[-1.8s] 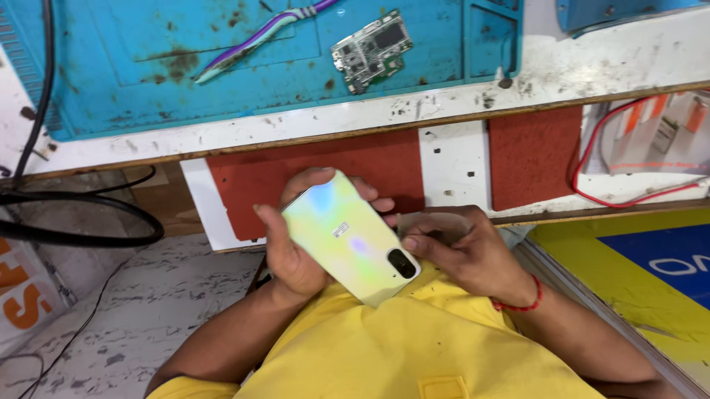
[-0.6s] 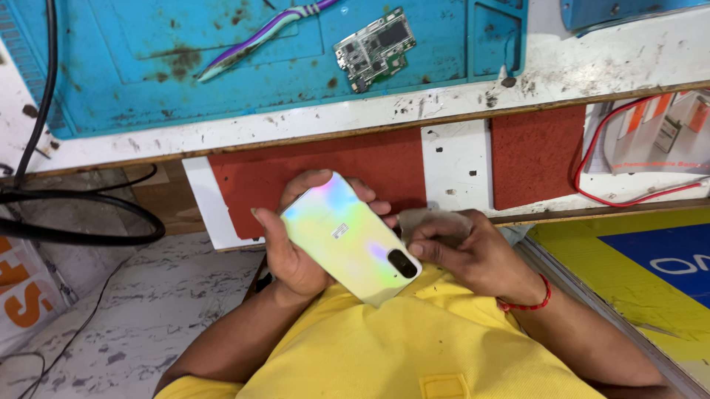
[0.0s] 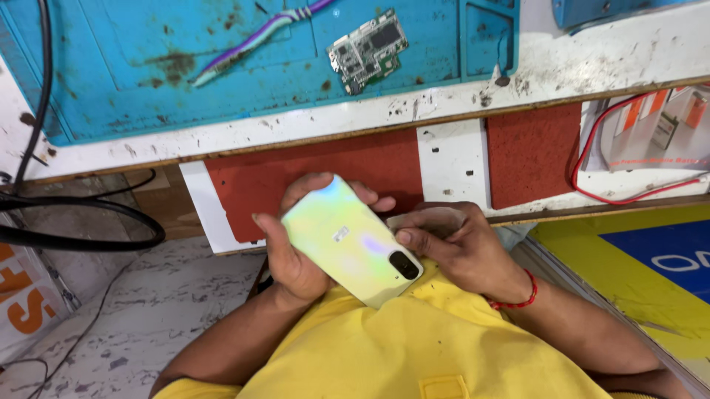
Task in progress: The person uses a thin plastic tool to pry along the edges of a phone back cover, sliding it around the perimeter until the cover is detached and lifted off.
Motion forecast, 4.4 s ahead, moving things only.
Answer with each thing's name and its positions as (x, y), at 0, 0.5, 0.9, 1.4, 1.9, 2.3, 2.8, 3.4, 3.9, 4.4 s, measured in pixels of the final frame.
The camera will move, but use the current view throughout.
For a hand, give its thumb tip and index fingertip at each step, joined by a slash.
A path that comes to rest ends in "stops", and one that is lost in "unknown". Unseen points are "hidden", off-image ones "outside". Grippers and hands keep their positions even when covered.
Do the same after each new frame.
iridescent pale green smartphone: (351, 241) (351, 241) (354, 240) (351, 239) (349, 240) (356, 224) (379, 212) (383, 220) stops
thin clear plastic pry sheet: (426, 222) (427, 218) (428, 219) (440, 224) (438, 211) (452, 195) (468, 191) (457, 199) (449, 192) (452, 208)
left hand: (255, 217)/(331, 181) (254, 219)/(331, 182) (256, 215)/(335, 177) (251, 219)/(332, 174) (248, 223)/(327, 173) (250, 185)/(333, 145) (286, 148)/(369, 127) (283, 163)/(366, 134) (279, 170)/(361, 135) (283, 174)/(363, 141)
right hand: (404, 239)/(396, 236) (407, 239)/(397, 234) (407, 235)/(396, 229) (417, 252)/(415, 254) (406, 240)/(401, 240) (421, 236)/(418, 233) (436, 219)/(434, 223) (429, 219)/(431, 230) (427, 209)/(419, 202) (429, 222)/(424, 221)

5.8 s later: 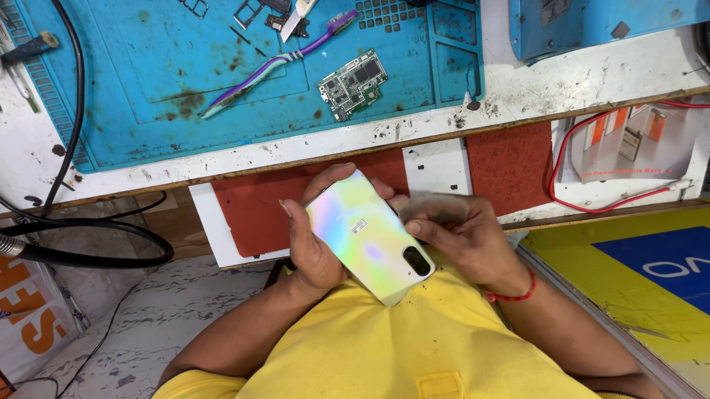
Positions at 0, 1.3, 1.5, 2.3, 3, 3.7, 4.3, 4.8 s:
iridescent pale green smartphone: (369, 236) (374, 240) (375, 238) (378, 240) (378, 234) (370, 186) (414, 243) (416, 245)
thin clear plastic pry sheet: (433, 209) (447, 217) (449, 223) (433, 218) (453, 214) (497, 218) (523, 177) (517, 200)
left hand: (282, 201)/(352, 167) (285, 202)/(363, 168) (288, 199)/(367, 169) (299, 202)/(371, 174) (294, 192)/(372, 164) (247, 158)/(353, 105) (364, 149)/(458, 178) (378, 153)/(462, 161)
right hand: (414, 228)/(404, 220) (422, 238)/(421, 239) (425, 245)/(420, 244) (413, 225)/(406, 220) (429, 243)/(425, 239) (480, 230)/(471, 232) (505, 171)/(502, 160) (494, 182)/(499, 178)

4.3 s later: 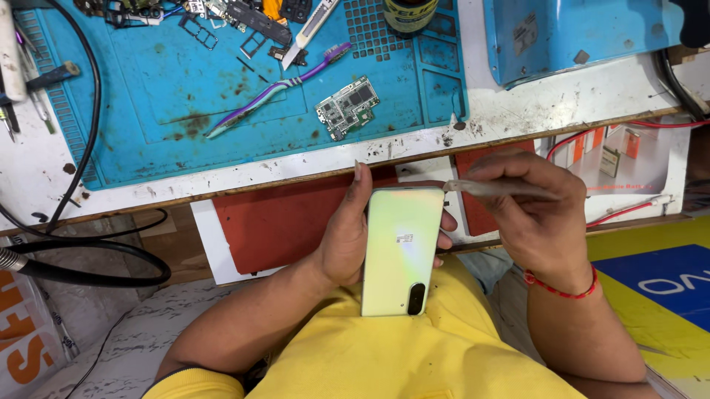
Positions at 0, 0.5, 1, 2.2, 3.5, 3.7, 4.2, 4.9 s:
iridescent pale green smartphone: (402, 252) (403, 253) (403, 253) (395, 258) (389, 260) (389, 258) (389, 258) (407, 254)
thin clear plastic pry sheet: (499, 190) (496, 211) (494, 210) (455, 216) (444, 235) (445, 228) (448, 238) (505, 204)
left hand: (355, 164)/(442, 191) (366, 166)/(444, 176) (369, 168)/(445, 178) (354, 180)/(419, 191) (332, 196)/(395, 200) (333, 195)/(394, 201) (330, 199)/(392, 201) (359, 181)/(431, 194)
right hand: (484, 184)/(480, 174) (475, 195)/(478, 191) (471, 196)/(477, 195) (433, 238)/(433, 222) (415, 257)/(417, 252) (422, 253)/(421, 247) (420, 259)/(418, 250) (468, 203)/(473, 189)

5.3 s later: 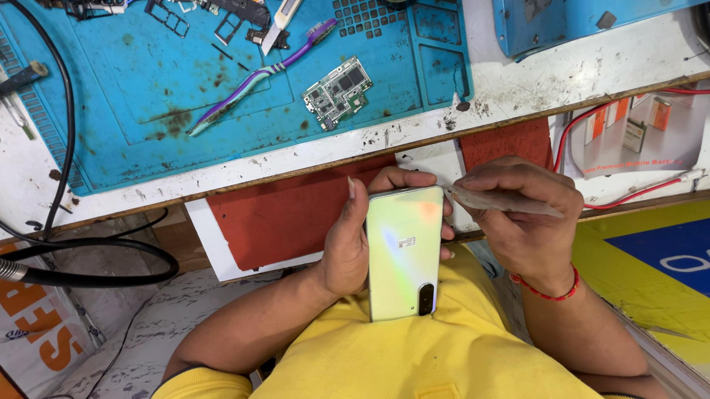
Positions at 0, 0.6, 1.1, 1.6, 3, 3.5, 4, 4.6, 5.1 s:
iridescent pale green smartphone: (404, 253) (404, 255) (404, 254) (403, 252) (432, 236) (364, 227) (375, 237) (396, 250) (360, 277)
thin clear plastic pry sheet: (504, 202) (508, 200) (505, 199) (498, 187) (509, 151) (485, 212) (444, 210) (486, 196) (435, 222)
left hand: (350, 177)/(428, 183) (351, 177)/(427, 184) (352, 176)/(428, 182) (350, 172)/(427, 178) (299, 204)/(433, 198) (235, 241)/(315, 166) (291, 181)/(374, 162) (360, 198)/(436, 224) (363, 218)/(397, 278)
right hand: (480, 199)/(473, 183) (469, 196)/(476, 184) (467, 193)/(473, 182) (462, 190)/(468, 177) (480, 169)/(469, 151) (446, 230)/(443, 220) (422, 223)/(418, 220) (452, 204)/(445, 188) (412, 231)/(408, 225)

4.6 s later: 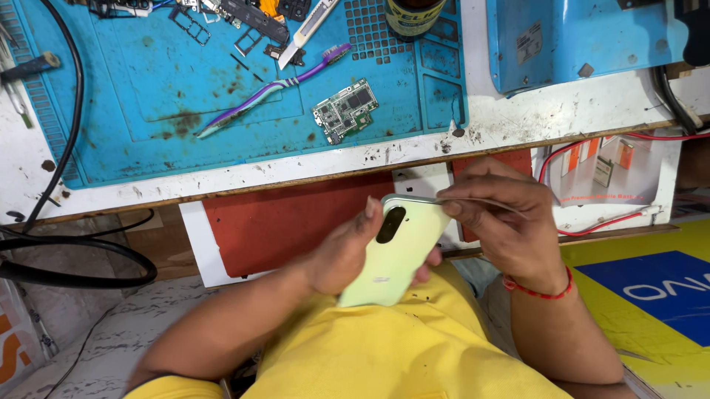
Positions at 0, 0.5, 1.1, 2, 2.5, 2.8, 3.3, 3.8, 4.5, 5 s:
iridescent pale green smartphone: (397, 250) (360, 276) (362, 285) (347, 238) (354, 251) (357, 256) (364, 256) stops
thin clear plastic pry sheet: (483, 205) (433, 227) (421, 249) (443, 251) (436, 256) (431, 252) (435, 250) stops
left hand: (370, 198)/(433, 230) (370, 218)/(392, 280) (379, 216)/(396, 289) (266, 167)/(329, 178) (281, 197)/(344, 196) (281, 202)/(352, 207) (290, 203)/(362, 208) (289, 205)/(362, 215) stops
right hand: (451, 211)/(446, 196) (411, 235)/(408, 229) (412, 249)/(402, 237) (426, 273)/(422, 267) (415, 272)/(414, 275) (411, 270)/(408, 271) (411, 267)/(410, 264) (418, 271)/(416, 268) (411, 267)/(409, 269) (405, 255)/(406, 258)

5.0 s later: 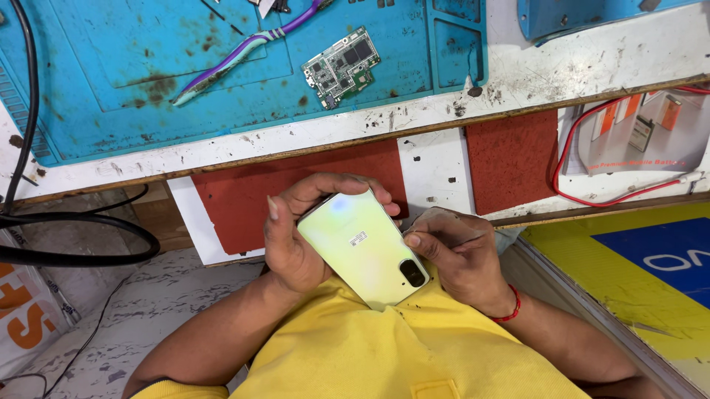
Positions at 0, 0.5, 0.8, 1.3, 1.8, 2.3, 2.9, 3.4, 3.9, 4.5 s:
iridescent pale green smartphone: (364, 248) (364, 247) (369, 247) (366, 234) (351, 229) (352, 231) (369, 242) (366, 243) stops
thin clear plastic pry sheet: (446, 227) (441, 222) (442, 217) (440, 203) (415, 232) (425, 223) (447, 218) (443, 218) (433, 210) (438, 215)
left hand: (266, 198)/(359, 198) (266, 197)/(367, 193) (273, 194)/(370, 184) (283, 176)/(354, 154) (269, 164)/(319, 159) (274, 164)/(329, 163) (306, 189)/(362, 178) (295, 196)/(354, 179) (293, 193)/(354, 179) (291, 187)/(355, 175)
right hand: (410, 238)/(411, 240) (412, 246)/(413, 247) (419, 242)/(416, 241) (421, 239)/(413, 232) (437, 260)/(433, 256) (444, 239)/(451, 231) (416, 240)/(413, 245) (408, 235)/(404, 239) (411, 236)/(409, 237) (410, 244)/(407, 243)

